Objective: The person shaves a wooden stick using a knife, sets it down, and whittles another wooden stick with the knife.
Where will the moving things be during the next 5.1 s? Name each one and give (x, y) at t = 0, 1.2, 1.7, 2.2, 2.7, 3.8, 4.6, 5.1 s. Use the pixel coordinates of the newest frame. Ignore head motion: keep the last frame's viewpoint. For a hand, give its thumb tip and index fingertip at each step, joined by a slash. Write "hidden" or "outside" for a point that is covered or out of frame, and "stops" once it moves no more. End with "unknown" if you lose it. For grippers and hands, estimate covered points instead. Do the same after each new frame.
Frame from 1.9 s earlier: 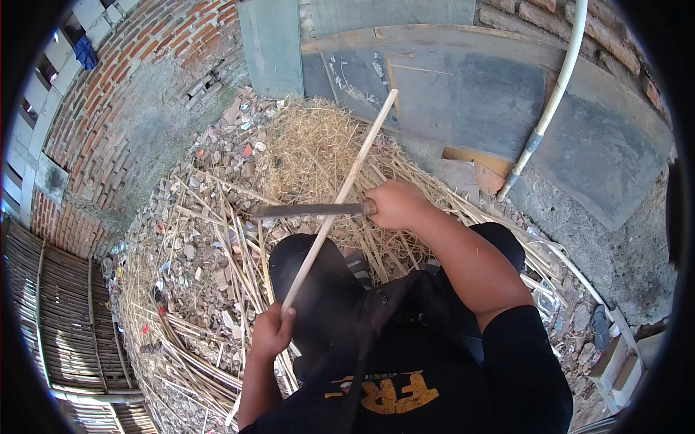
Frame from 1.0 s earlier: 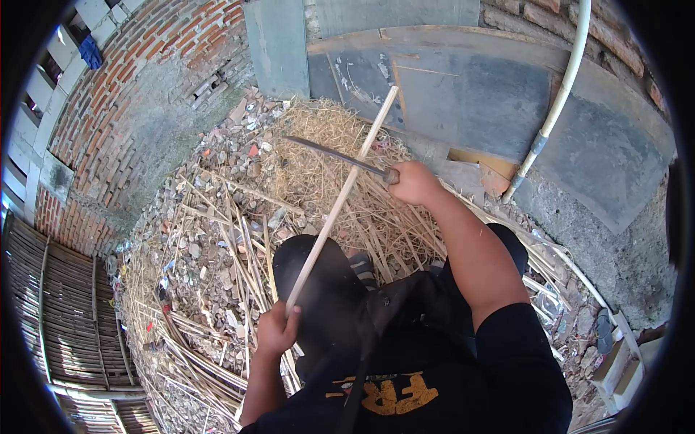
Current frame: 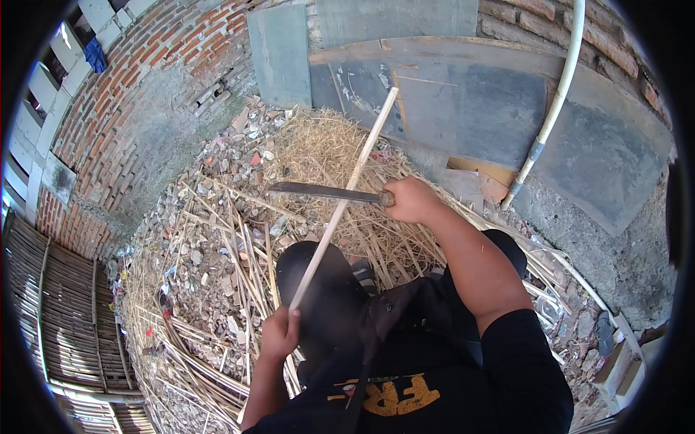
long knife: (337, 193) (337, 193) (335, 192) (334, 196) (326, 203) (335, 178) (332, 185) (332, 188)
long wooden stick: (341, 207) (341, 204) (340, 205) (338, 205) (349, 227) (348, 234) (351, 228) (354, 224)
left hand: (297, 311)/(290, 322) (297, 310)/(291, 320) (298, 310)/(290, 321) (299, 311)/(290, 321) (306, 322)/(293, 327) outside outside (327, 404)/(293, 366)
right hand: (390, 208)/(389, 201) (388, 211)/(389, 202) (383, 211)/(387, 201) (376, 213)/(382, 200) (358, 230)/(361, 215) (358, 227)/(356, 216) stops

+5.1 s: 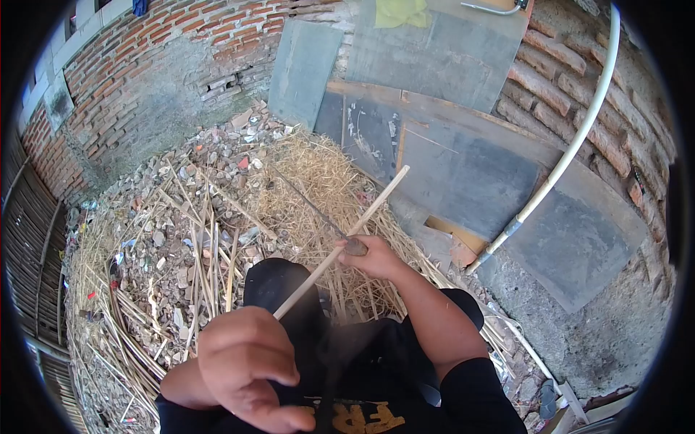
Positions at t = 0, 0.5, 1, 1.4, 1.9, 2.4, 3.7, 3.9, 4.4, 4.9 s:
long knife: (324, 216) (307, 228) (313, 242) (307, 263) (303, 266) (306, 259) (354, 197) (323, 229) (358, 197) (337, 214)
long wooden stick: (335, 255) (328, 260) (336, 259) (331, 251) (322, 248) (321, 249) (327, 244) (330, 240) (326, 245) (321, 242)
left hand: (324, 412)/(293, 373) (261, 348)/(246, 350) (261, 339)/(248, 352) (262, 339)/(250, 351) (257, 336)/(246, 347) (255, 330)/(244, 341) (257, 324)/(244, 333) stops
right hand: (339, 259)/(338, 244) (343, 261)/(343, 243) (363, 260)/(365, 246) (362, 268)/(367, 258) (356, 269)/(356, 260) (357, 268)/(356, 259) (379, 237)/(382, 231) (367, 256)/(368, 249) (375, 241)/(382, 235) (363, 250)/(367, 242)

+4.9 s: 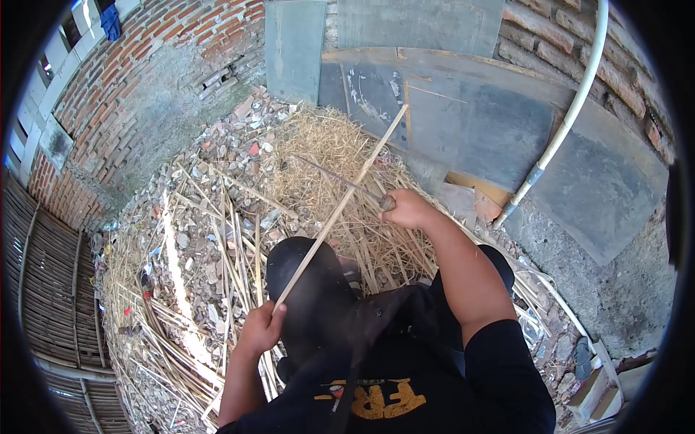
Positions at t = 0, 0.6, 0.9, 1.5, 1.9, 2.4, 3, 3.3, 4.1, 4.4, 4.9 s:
long knife: (350, 182) (340, 195) (329, 222) (337, 200) (350, 178) (327, 225) (343, 188) (327, 220) (342, 193) stops
right hand: (381, 216)/(385, 207) (377, 226)/(382, 217) (378, 236)/(382, 227) (384, 224)/(382, 218) (384, 214)/(386, 207) (375, 234)/(374, 224) (382, 218)/(387, 211) (376, 232)/(378, 221) (383, 219)/(388, 209) stops

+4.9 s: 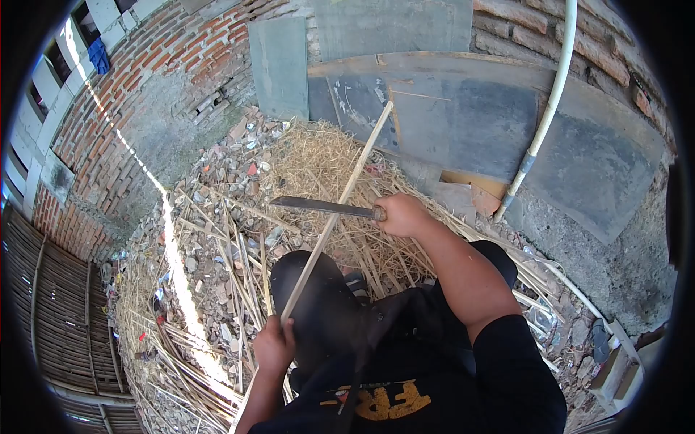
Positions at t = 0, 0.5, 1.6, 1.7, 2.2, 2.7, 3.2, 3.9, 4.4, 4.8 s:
long knife: (332, 207) (324, 234) (326, 236) (335, 207) (329, 225) (327, 229) (332, 209) (333, 206) (351, 183) (338, 197)
long wooden stick: (335, 217) (334, 224) (341, 227) (339, 229) (346, 229) (348, 226) (348, 221) stops
left hand: (290, 321)/(279, 328) (289, 318)/(283, 324) (290, 313)/(283, 315) stops
right hand: (380, 222)/(378, 213) (371, 239)/(372, 229) (376, 239)/(373, 231) (379, 232)/(377, 224) (375, 236)/(377, 230) (379, 237)/(377, 228) (378, 229)/(376, 224) (379, 228)/(378, 221) (387, 213)/(389, 205) (381, 223)/(381, 213)

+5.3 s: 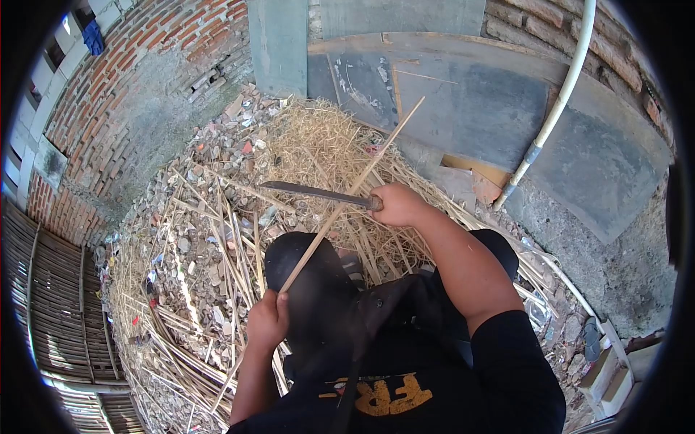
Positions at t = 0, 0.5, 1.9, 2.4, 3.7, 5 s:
long knife: (328, 194) (328, 194) (343, 173) (326, 211) (326, 200) (320, 206)
right hand: (376, 216)/(374, 207) (371, 214)/(377, 208) (388, 204)/(387, 197) (382, 214)/(380, 205) (382, 213)/(379, 205) (378, 218)/(374, 211)

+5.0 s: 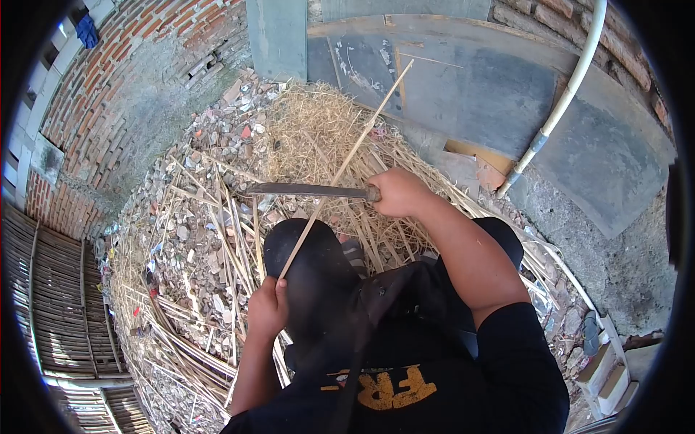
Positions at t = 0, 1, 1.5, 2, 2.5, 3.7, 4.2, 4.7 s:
long knife: (320, 191) (356, 143) (359, 137) (330, 170) (325, 188) (322, 183) (329, 170) (344, 151)
right hand: (381, 204)/(377, 196) (393, 180)/(394, 171) (397, 177)/(395, 169) (382, 194)/(380, 187) (383, 202)/(380, 195) (377, 203)/(376, 197) (382, 199)/(382, 192) (387, 188)/(387, 181)

